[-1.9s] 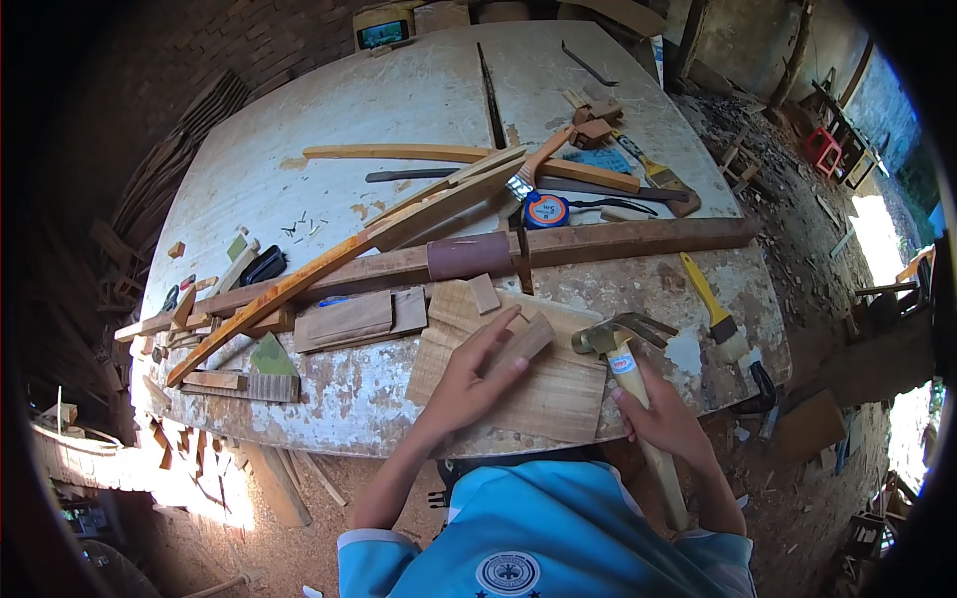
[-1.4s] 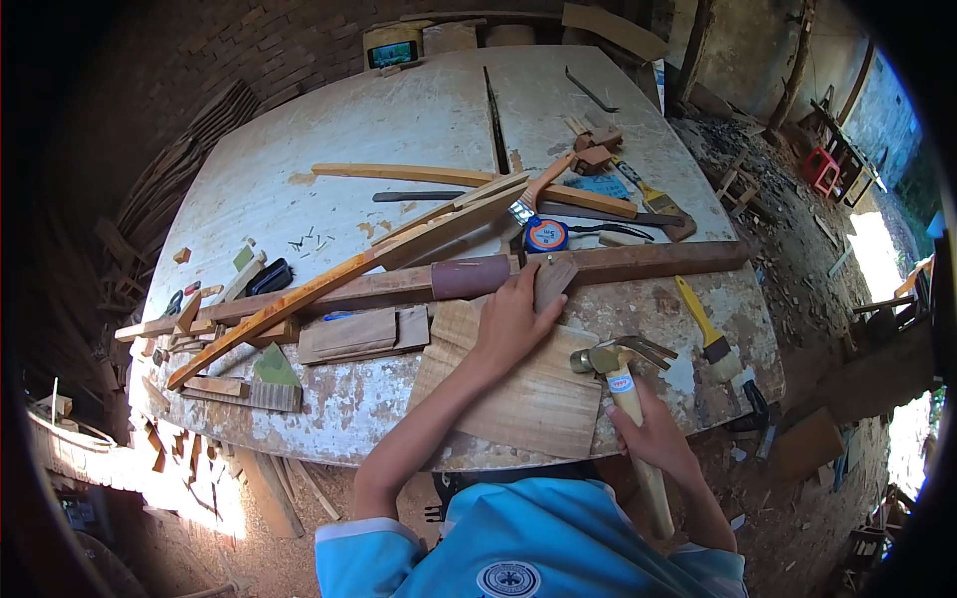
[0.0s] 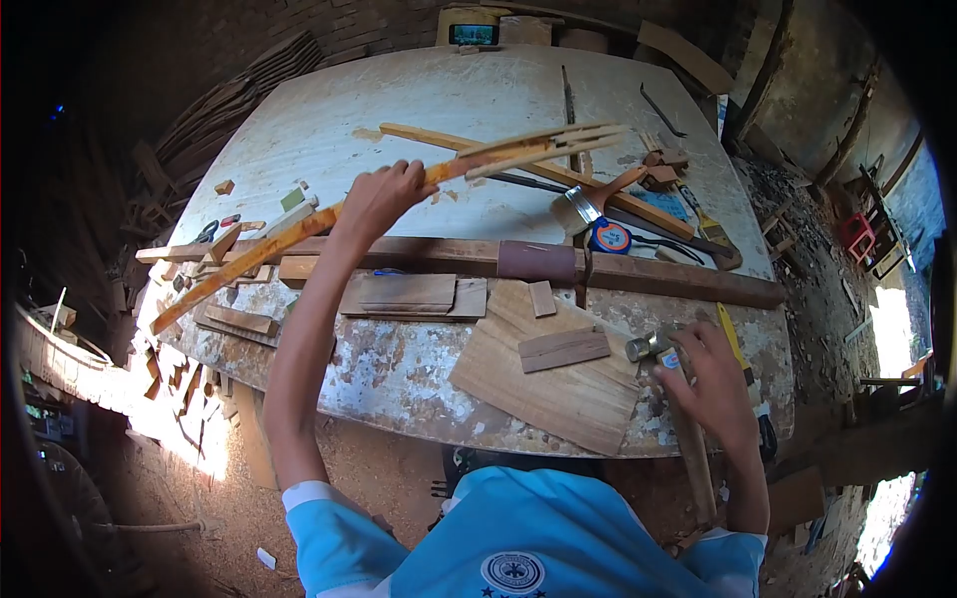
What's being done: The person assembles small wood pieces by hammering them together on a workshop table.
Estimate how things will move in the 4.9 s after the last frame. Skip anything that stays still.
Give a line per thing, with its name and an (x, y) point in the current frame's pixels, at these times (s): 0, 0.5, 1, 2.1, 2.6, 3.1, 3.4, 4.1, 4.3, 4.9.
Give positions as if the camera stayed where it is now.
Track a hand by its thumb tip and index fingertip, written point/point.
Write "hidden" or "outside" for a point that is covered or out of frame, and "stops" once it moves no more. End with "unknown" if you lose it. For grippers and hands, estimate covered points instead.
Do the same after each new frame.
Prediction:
long curved wooden stick with forked end: (392, 191) (526, 223) (607, 159) (500, 104) (509, 100) (508, 100) (514, 96) (517, 93) (517, 90) (565, 122)
left hand: (433, 188)/(409, 179) (570, 44)/(546, 52) (507, 224)/(499, 201) (502, 228)/(493, 231) stops
right hand: (662, 374)/(677, 343) (462, 364)/(486, 319) (600, 196)/(606, 190) (482, 110)/(490, 109) (494, 109)/(501, 108) (494, 109)/(501, 106) (501, 106)/(506, 103) (505, 104)/(511, 102) (506, 104)/(513, 102) (562, 140)/(575, 142)

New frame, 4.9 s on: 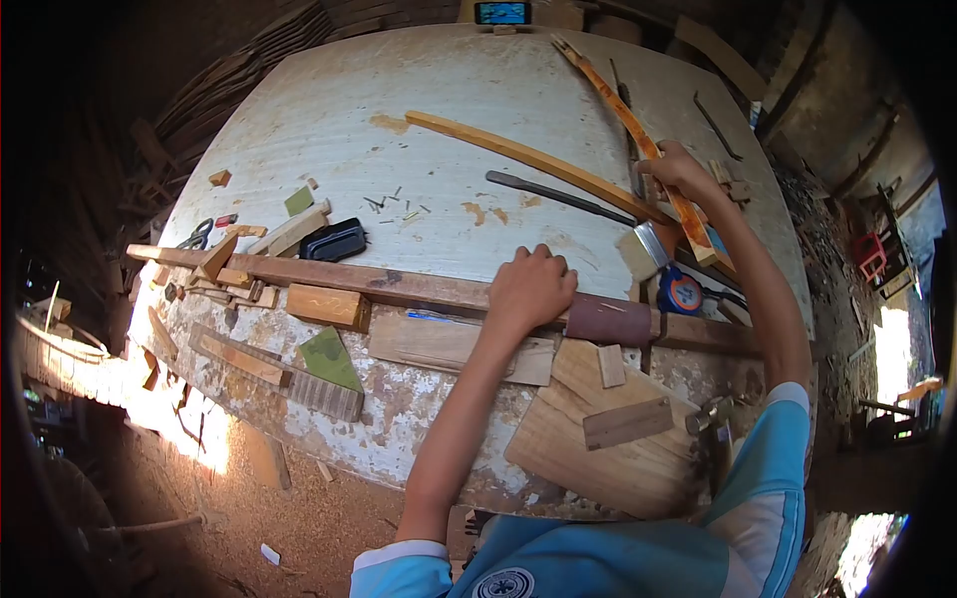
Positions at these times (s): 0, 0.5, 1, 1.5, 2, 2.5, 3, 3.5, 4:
claw hammer with wooden handle: (721, 441) (721, 441) (717, 448) (718, 448) (723, 450) (746, 482) (747, 470) (769, 508) (735, 499)
long curved wooden stick with forked end: (648, 147) (711, 220) (717, 244) stops
flat dark rectangular wood piece: (627, 423) (627, 423) (643, 441) (642, 460) (655, 491) (662, 482) (618, 421) (663, 464) (660, 444)
left hand: (570, 274)/(557, 274) (658, 358)/(655, 337) (644, 465)/(654, 419) (642, 485)/(664, 453) (645, 497)/(675, 496) (658, 501)/(666, 475) (627, 437)/(631, 400) (683, 461)/(685, 405) (666, 460)/(670, 408)
right hand: (639, 167)/(651, 168) (755, 285)/(762, 269) (712, 468)/(737, 430) (708, 468)/(729, 436) (707, 467)/(728, 435) (666, 511)/(700, 470) (733, 484)/(744, 445) (749, 485)/(746, 462) (698, 504)/(725, 454)

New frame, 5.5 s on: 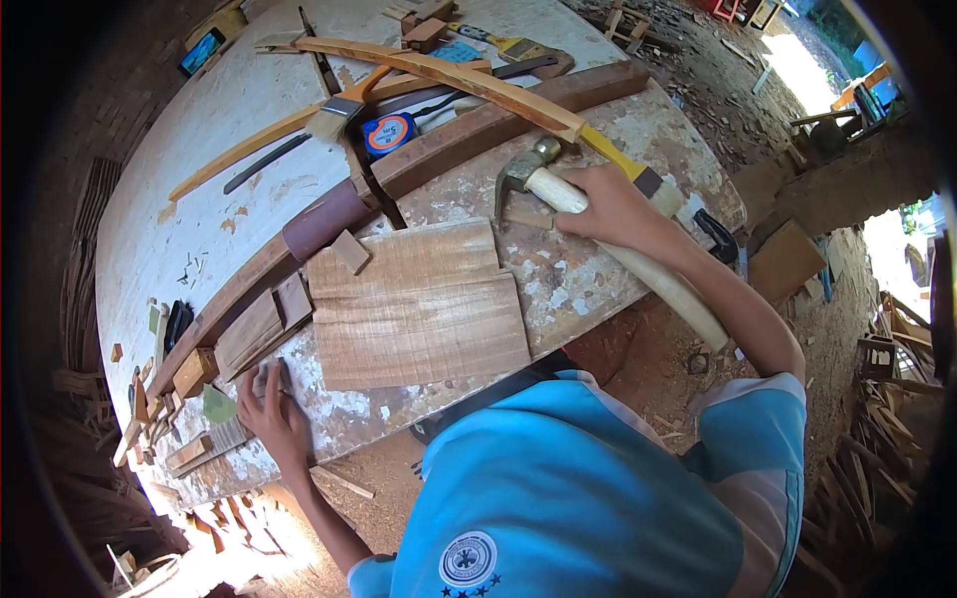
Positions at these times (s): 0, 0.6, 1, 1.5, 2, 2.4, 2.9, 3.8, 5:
long curved wooden stick with forked end: (441, 72) (401, 62) (378, 46) outside (260, 82) (378, 238) (366, 363) (330, 389) (334, 373)
left hand: (279, 399)/(273, 367) (271, 393)/(259, 375) (269, 398)/(253, 381) (262, 405)/(243, 391) (229, 553)/(154, 488) (281, 463)/(253, 464) (239, 463)/(220, 454) (177, 420)/(156, 414) (171, 403)/(161, 409)
right hand: (563, 220)/(559, 191) (512, 109)/(519, 84) (439, 81)/(457, 75) (364, 41)/(358, 62) unknown

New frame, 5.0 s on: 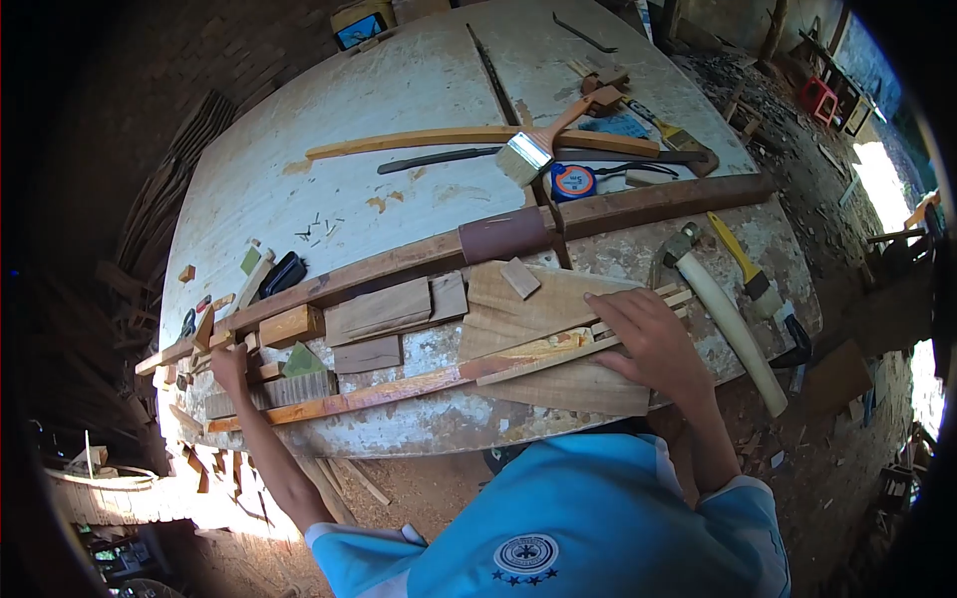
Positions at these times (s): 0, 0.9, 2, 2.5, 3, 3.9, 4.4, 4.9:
claw hammer with wooden handle: (716, 306) (716, 306) (710, 283) (721, 339) (668, 354) (691, 347) (665, 329) (661, 320)
long curved wooden stick with forked end: (456, 375) (466, 376) (479, 375) (481, 377) (475, 373) (464, 378) stops
small pale wooden wedge block: (239, 353) (553, 350) (565, 347) (570, 346) (566, 351) (571, 347) (567, 348) (557, 346)
left hand: (241, 344)/(226, 345) (543, 366)/(537, 331) (568, 366)/(552, 328) (569, 362)/(555, 329) (572, 366)/(559, 333) (575, 363)/(557, 331) (573, 364)/(556, 333) (550, 354)/(542, 334)
right hand: (601, 362)/(591, 301) (609, 359)/(603, 312) (702, 297)/(708, 263) (696, 350)/(690, 303) (643, 373)/(646, 331) (658, 372)/(655, 326) (632, 324)/(630, 287) (634, 331)/(631, 283)

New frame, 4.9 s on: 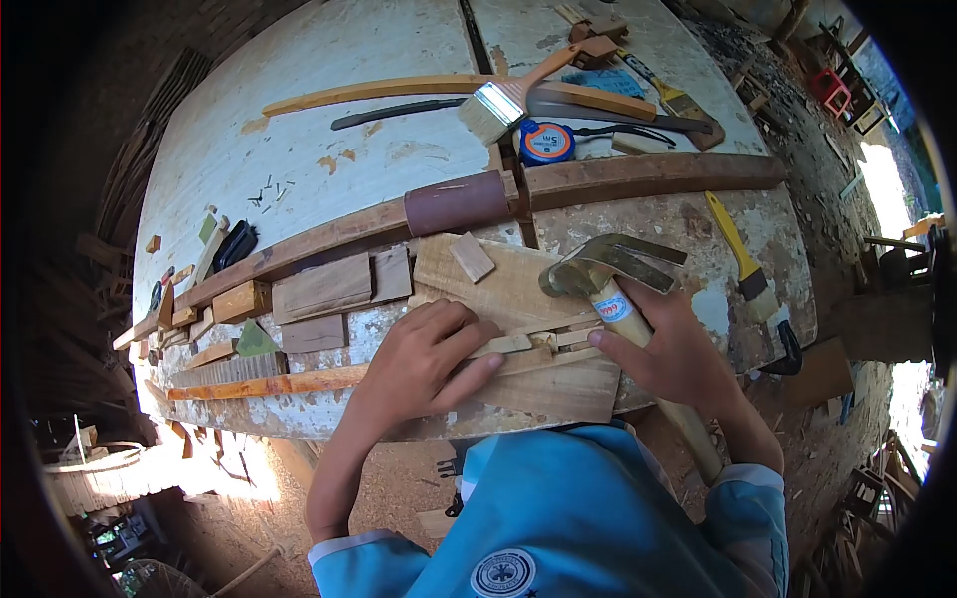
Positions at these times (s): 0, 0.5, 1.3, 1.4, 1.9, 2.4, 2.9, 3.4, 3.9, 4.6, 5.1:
claw hammer with wooden handle: (634, 332) (630, 331) (627, 325) (625, 320) (628, 317) (627, 316) (634, 324) (636, 334) (660, 333) (851, 451) (735, 381)
long curved wooden stick with forked end: (404, 371) (408, 378) (415, 375) (408, 373) (404, 374) (411, 376) (392, 371) (403, 361) (342, 378) (315, 343) (285, 341)
small pale wooden wedge block: (505, 350) (518, 347) (542, 341) (540, 338) (526, 349) (523, 350) (515, 351) (503, 354) (526, 393) (814, 392) (592, 362)
left hand: (495, 361)/(489, 335) (506, 363)/(506, 327) (520, 354)/(519, 338) (525, 351)/(515, 335) (511, 378)/(503, 330) (501, 374)/(505, 324) (512, 387)/(507, 303) (295, 406)/(308, 400) (241, 425)/(227, 367) (104, 506)/(157, 510) (124, 509)/(163, 495)
right hand: (600, 340)/(603, 278) (597, 338)/(590, 287) (600, 339)/(592, 275) (600, 335)/(589, 272) (598, 331)/(594, 291) (598, 330)/(593, 282) (601, 329)/(594, 289) (598, 332)/(592, 299) (626, 319)/(618, 305) (849, 438)/(856, 386) (703, 370)/(719, 321)

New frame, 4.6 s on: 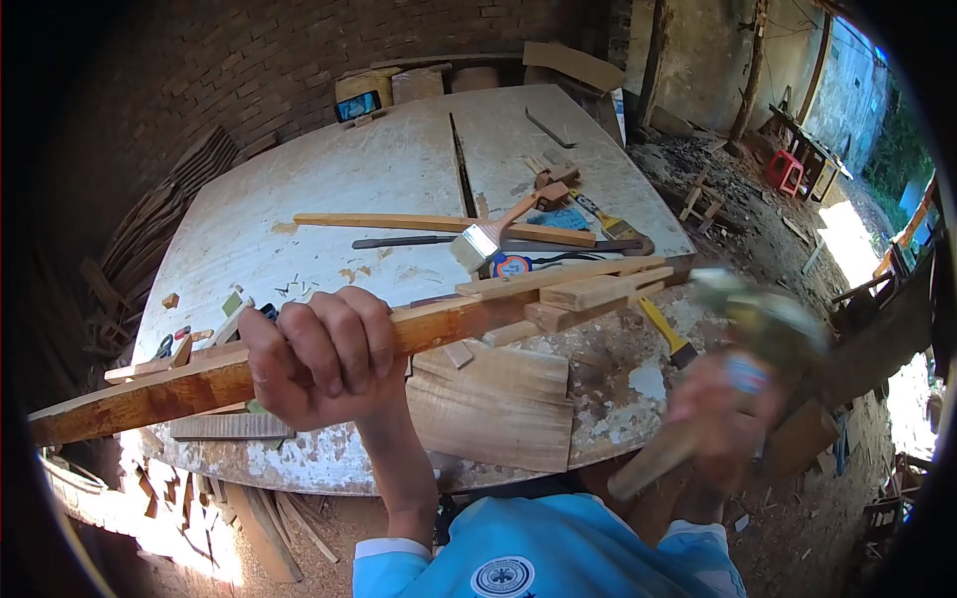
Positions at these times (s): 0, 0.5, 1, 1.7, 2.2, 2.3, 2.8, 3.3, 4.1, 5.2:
claw hammer with wooden handle: (725, 389) (617, 371) (637, 369) (759, 346) (761, 271) (641, 308) (675, 316) (753, 382) (736, 402) (781, 391)
long curved wooden stick with forked end: (381, 335) (360, 337) (339, 350) (274, 293) (408, 115) (421, 121) (448, 152) (293, 250) (296, 324) (249, 236)
small pale wooden wedge block: (576, 299) (495, 302) (493, 303) (434, 294) (510, 273) (523, 283) (526, 282) (422, 322) (376, 340) (474, 357)
left hand: (241, 350)/(281, 368) (254, 360)/(281, 369) (224, 378)/(251, 388) (155, 276)/(211, 277) outside outside unknown
right hand: (710, 375)/(710, 349) (595, 369)/(602, 342) (610, 351)/(614, 322) (747, 329)/(735, 276) (717, 227)/(686, 161) (602, 303)/(599, 222) (629, 283)/(616, 221) (734, 358)/(738, 305) (720, 396)/(724, 353) (693, 391)/(713, 293)

